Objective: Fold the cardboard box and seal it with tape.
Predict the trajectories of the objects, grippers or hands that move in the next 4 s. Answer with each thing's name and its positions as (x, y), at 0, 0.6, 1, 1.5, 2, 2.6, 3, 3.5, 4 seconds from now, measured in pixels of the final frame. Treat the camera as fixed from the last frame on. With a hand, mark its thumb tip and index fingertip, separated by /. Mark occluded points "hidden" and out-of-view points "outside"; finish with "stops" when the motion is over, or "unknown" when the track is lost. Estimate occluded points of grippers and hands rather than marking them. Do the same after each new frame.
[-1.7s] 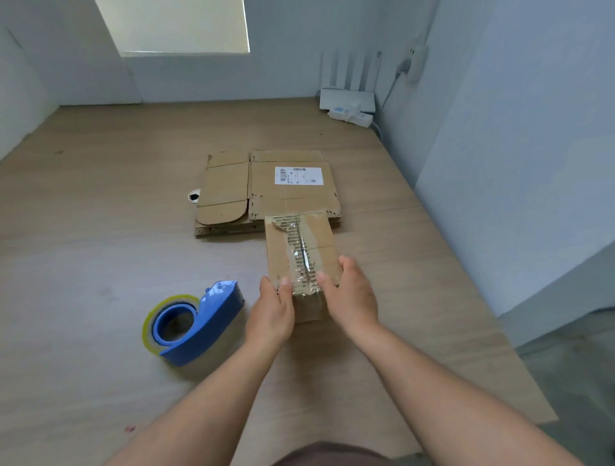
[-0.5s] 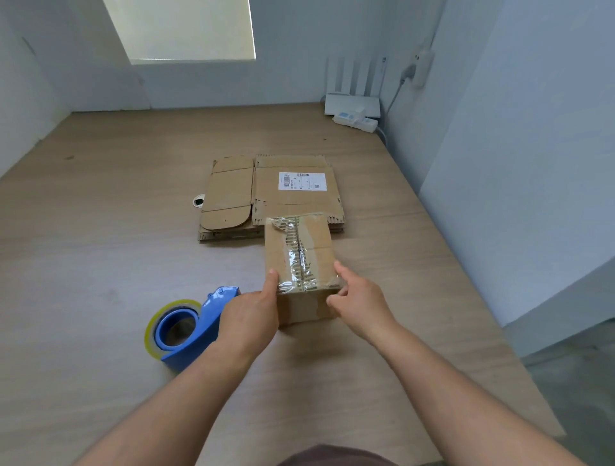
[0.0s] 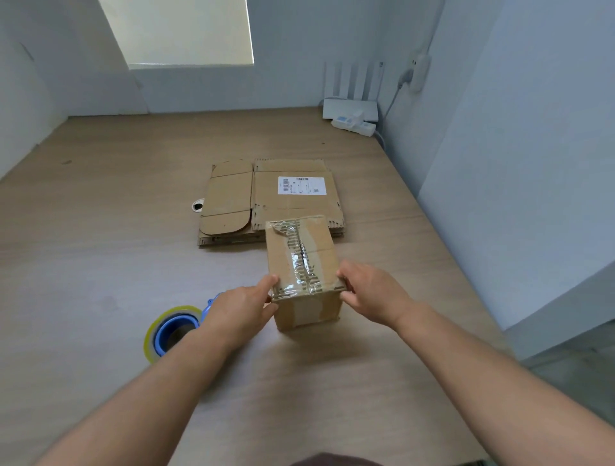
small cardboard box: (305, 273) (305, 269) (303, 280) (316, 254) (309, 287) (303, 283) (304, 279) stops
left hand: (277, 296)/(276, 269) (286, 294)/(277, 266) (284, 259)/(264, 253) (258, 212)/(281, 236) (300, 269)/(276, 281) (256, 266)/(270, 261) (296, 281)/(288, 285) (301, 317)/(266, 252) (273, 267)/(250, 235)
right hand: (341, 288)/(341, 274) (328, 298)/(345, 286) (331, 241)/(331, 261) (366, 201)/(338, 218) (308, 275)/(334, 276) (364, 284)/(361, 255) (326, 261)/(340, 218) (305, 201)/(327, 221) (339, 274)/(346, 284)

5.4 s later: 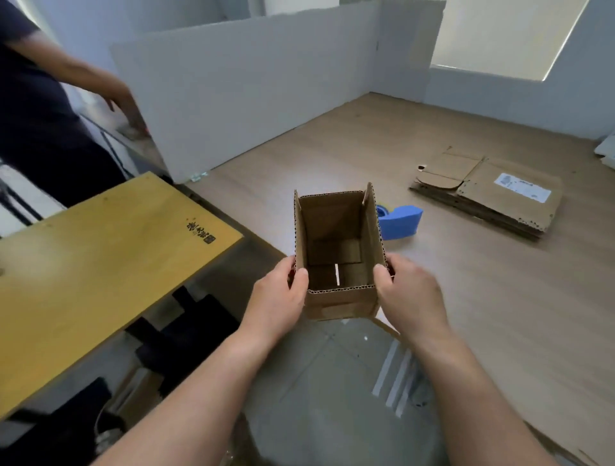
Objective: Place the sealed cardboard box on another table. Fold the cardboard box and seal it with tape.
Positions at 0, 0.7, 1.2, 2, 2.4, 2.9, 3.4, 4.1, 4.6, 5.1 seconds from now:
small cardboard box: (337, 256) (123, 304) outside outside outside outside outside hidden hidden hidden
left hand: (304, 264)/(306, 253) outside outside outside outside outside (90, 364)/(101, 330) (335, 312)/(336, 286) (418, 213)/(418, 198) (447, 182)/(444, 159)
right hand: (383, 264)/(385, 280) (65, 304)/(83, 300) outside outside outside outside (128, 375)/(156, 353) (365, 338)/(379, 330) (444, 230)/(453, 224) (499, 218)/(517, 212)

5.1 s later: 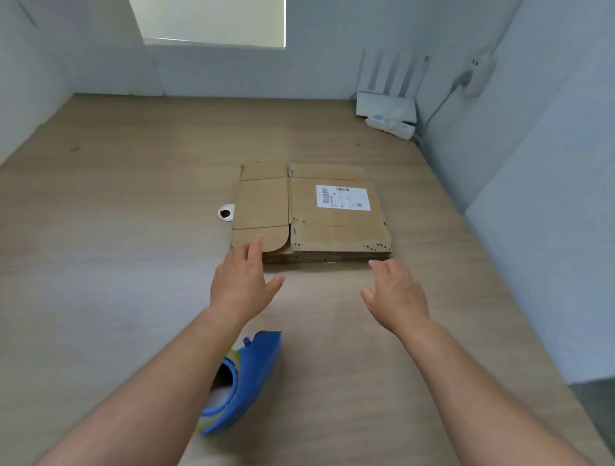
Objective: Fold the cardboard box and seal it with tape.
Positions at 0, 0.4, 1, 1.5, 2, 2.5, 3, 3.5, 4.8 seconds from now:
larger cardboard box with white label: (309, 208) (310, 209) (337, 190) (362, 250) (404, 297) (404, 295) (395, 295) (393, 324) (372, 341)
left hand: (284, 267)/(257, 228) (283, 253)/(244, 221) (271, 192)/(258, 206) (259, 200)/(263, 225) (326, 269)/(324, 257) (392, 300)/(369, 280) (353, 258)/(300, 236) (343, 286)/(344, 302) (354, 318)/(312, 282)
right hand: (365, 283)/(373, 259) (355, 260)/(388, 229) (403, 229)/(417, 214) (500, 192)/(494, 201) (525, 239)/(515, 241) (502, 205)/(489, 215) (468, 241)/(476, 247) (476, 258)/(442, 288) (439, 291)/(417, 312)

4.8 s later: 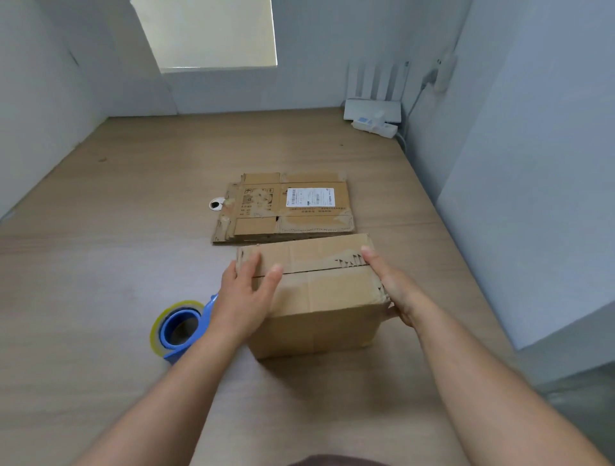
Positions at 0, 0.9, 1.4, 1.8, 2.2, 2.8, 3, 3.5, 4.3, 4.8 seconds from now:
blue tape dispenser with tape roll: (189, 328) (196, 320) (234, 232) (291, 277) (290, 275) (248, 264) (275, 265) (302, 259) (304, 261) (139, 274)
left hand: (277, 263)/(252, 240) (232, 317)/(192, 320) (254, 233)/(227, 237) (309, 285)/(291, 270) (311, 283)/(295, 266) (299, 259)/(265, 250) (322, 261)/(286, 258) (345, 254)/(314, 257) (349, 256)/(317, 259) (166, 269)/(154, 286)
right hand: (361, 247)/(351, 271) (342, 282)/(344, 246) (338, 282)/(342, 245) (351, 265)/(353, 240) (342, 257)/(337, 254) (359, 247)/(359, 252) (369, 251)/(370, 267) (390, 264)/(389, 276) (371, 256)/(386, 274) (369, 257)/(379, 276)

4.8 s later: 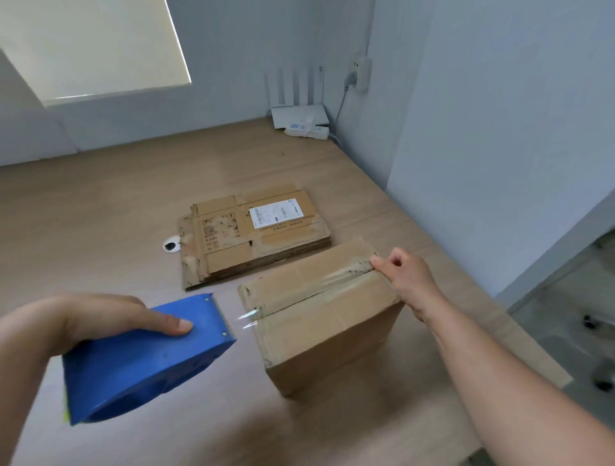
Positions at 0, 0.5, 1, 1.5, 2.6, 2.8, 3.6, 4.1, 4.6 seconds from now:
larger cardboard box with white label: (324, 314) (322, 315) (327, 316) (330, 314) (346, 328) (352, 318) (353, 323) (332, 317) (324, 317)
blue tape dispenser with tape roll: (144, 357) (197, 355) (194, 343) (197, 351) (197, 351) (197, 351) (197, 351) (197, 351) (195, 343)
left hand: (192, 340)/(165, 364) (219, 333)/(196, 337) (222, 341)/(200, 349) (252, 300)/(242, 303) (363, 369)/(284, 323) (367, 348)/(288, 314) (364, 364)/(341, 332) (285, 335)/(254, 310) (229, 340)/(205, 362)
right hand: (372, 257)/(389, 272) (373, 256)/(390, 272) (372, 255)/(390, 272) (372, 253)/(390, 271) (303, 282)/(331, 221) (327, 326)/(339, 251) (369, 347)/(355, 323) (351, 341)/(339, 313) (354, 346)/(336, 315)

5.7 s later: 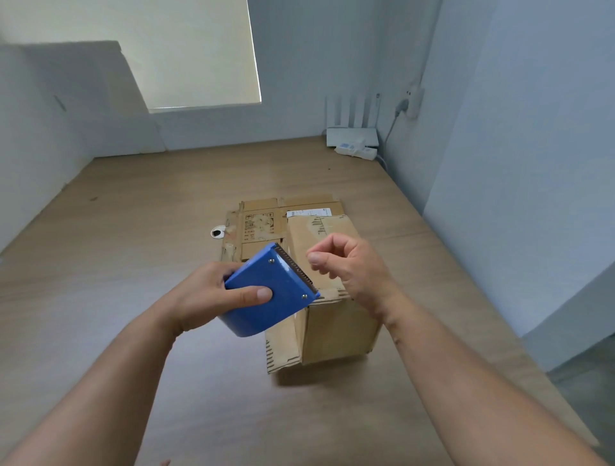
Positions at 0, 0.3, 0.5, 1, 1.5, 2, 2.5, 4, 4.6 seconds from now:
larger cardboard box with white label: (330, 298) (330, 298) (330, 298) (330, 298) (330, 298) (318, 284) (301, 282) (331, 280) (330, 281)
blue tape dispenser with tape roll: (267, 291) (261, 294) (219, 313) (250, 313) (240, 329) (243, 329) (225, 334) (206, 353) (206, 353)
left hand: (269, 297)/(272, 284) (273, 295)/(256, 294) (249, 300)/(228, 311) (291, 295)/(258, 307) (278, 311)/(248, 327) (277, 306)/(249, 325) (259, 312)/(232, 326) (310, 293)/(282, 264) (292, 304)/(290, 271)
right hand: (309, 258)/(309, 262) (350, 256)/(352, 266) (385, 271)/(387, 285) (395, 285)/(393, 301) (373, 310)/(382, 326) (317, 294)/(376, 271) (315, 294)/(371, 269) (339, 298)/(357, 257) (349, 300)/(337, 267)

